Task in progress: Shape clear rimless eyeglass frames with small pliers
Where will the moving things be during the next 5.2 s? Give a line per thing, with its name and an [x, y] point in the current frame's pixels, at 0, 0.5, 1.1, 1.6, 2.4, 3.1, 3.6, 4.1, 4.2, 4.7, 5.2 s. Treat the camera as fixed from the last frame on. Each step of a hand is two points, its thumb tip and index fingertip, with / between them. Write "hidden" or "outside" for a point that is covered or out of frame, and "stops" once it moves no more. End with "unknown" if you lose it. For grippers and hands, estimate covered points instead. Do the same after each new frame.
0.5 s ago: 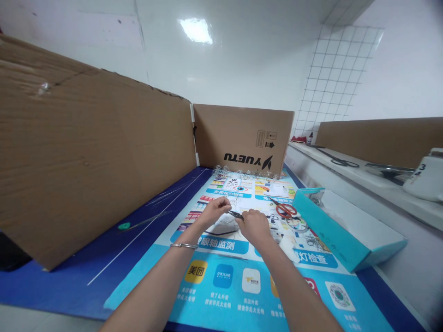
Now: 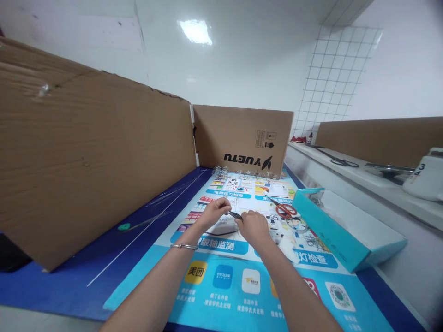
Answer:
right hand: [237, 220]/[244, 219] [237, 220]/[244, 220] [237, 221]/[243, 221] [236, 221]/[242, 223] [236, 222]/[242, 224] [236, 223]/[242, 224] [238, 218]/[245, 223] [239, 214]/[243, 215] [241, 211]/[245, 214] [237, 217]/[244, 218] [238, 219]/[244, 218]

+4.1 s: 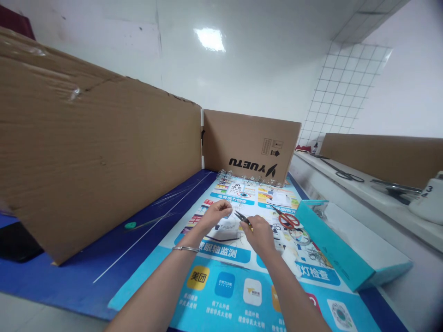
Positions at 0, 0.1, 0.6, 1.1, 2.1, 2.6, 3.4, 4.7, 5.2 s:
right hand: [245, 223]/[248, 224] [247, 221]/[250, 223] [242, 226]/[248, 227] [243, 227]/[249, 227] [242, 229]/[248, 229] [243, 229]/[249, 230] [242, 231]/[247, 233] stops

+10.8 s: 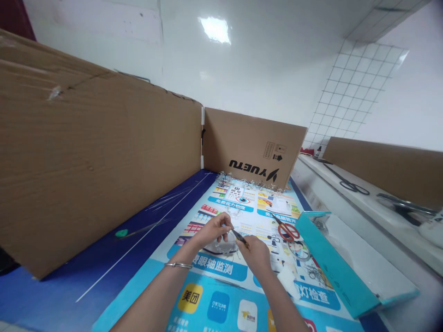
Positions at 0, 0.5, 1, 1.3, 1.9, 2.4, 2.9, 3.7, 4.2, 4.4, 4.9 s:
left hand: [232, 228]/[231, 225] [232, 230]/[233, 230] [234, 228]/[234, 229] [233, 227]/[234, 230] [231, 228]/[232, 230] [230, 227]/[231, 230] [231, 227]/[232, 231] stops

